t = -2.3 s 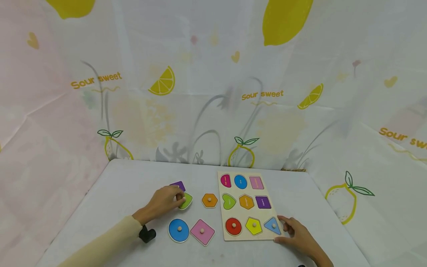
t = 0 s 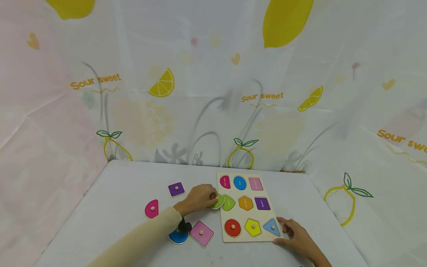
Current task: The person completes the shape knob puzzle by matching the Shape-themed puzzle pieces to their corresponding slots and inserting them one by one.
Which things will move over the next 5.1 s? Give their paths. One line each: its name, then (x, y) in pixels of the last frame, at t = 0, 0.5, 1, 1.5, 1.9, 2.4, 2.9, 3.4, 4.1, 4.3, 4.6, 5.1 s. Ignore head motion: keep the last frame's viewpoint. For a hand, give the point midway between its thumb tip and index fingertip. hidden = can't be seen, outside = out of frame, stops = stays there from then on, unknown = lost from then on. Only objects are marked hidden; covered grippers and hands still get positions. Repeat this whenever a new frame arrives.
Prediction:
green heart puzzle piece: (216, 201) (227, 203) stops
left hand: (213, 200) (223, 202) (223, 202) (225, 203) (222, 202) (207, 200) (204, 202) (206, 202) (205, 203) (206, 201) (207, 200) (213, 199)

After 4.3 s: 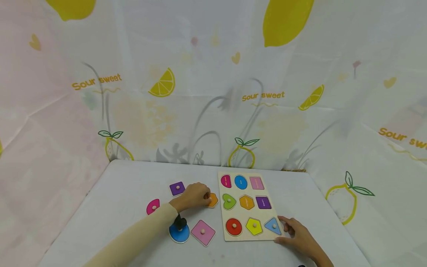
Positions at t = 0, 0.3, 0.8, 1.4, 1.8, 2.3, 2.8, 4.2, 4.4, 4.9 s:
orange hexagon puzzle piece: (211, 200) (213, 199) (219, 198) (231, 197) (239, 199) (245, 201) stops
left hand: (207, 201) (208, 199) (215, 198) (227, 199) (235, 201) (241, 203) (243, 203) (242, 203) (243, 203) (236, 200)

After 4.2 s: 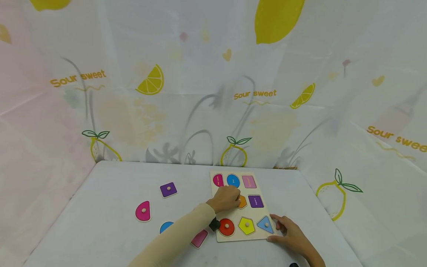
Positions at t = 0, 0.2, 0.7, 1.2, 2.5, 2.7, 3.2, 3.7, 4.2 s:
left hand: (235, 202) (235, 202) (229, 199) (202, 191) (166, 184) (166, 187) (165, 190) stops

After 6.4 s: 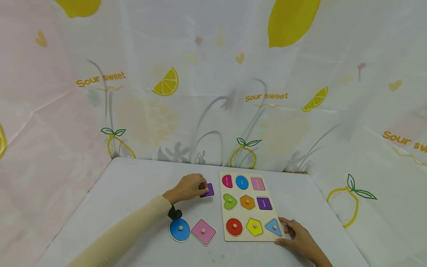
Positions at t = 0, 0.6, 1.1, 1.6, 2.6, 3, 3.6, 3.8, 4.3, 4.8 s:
purple square puzzle piece: (207, 191) (216, 191) (227, 193) (238, 196) (257, 202) (259, 205) (263, 203) stops
left hand: (204, 191) (213, 192) (224, 194) (235, 197) (253, 203) (255, 206) (258, 203) stops

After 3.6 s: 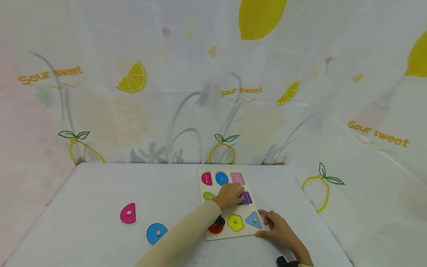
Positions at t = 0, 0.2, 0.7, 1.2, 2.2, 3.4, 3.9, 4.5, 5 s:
left hand: (238, 199) (239, 197) (241, 197) (241, 197) (202, 204) (138, 209) (126, 212) stops

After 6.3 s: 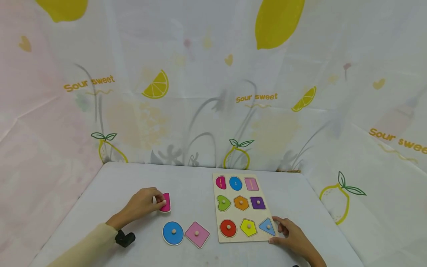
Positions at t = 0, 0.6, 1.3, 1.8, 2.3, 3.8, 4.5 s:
magenta semicircle puzzle piece: (164, 202) (170, 200) (178, 199) (187, 197) (195, 195) (218, 184) (220, 182)
left hand: (160, 205) (166, 203) (174, 201) (183, 199) (191, 196) (214, 186) (215, 182)

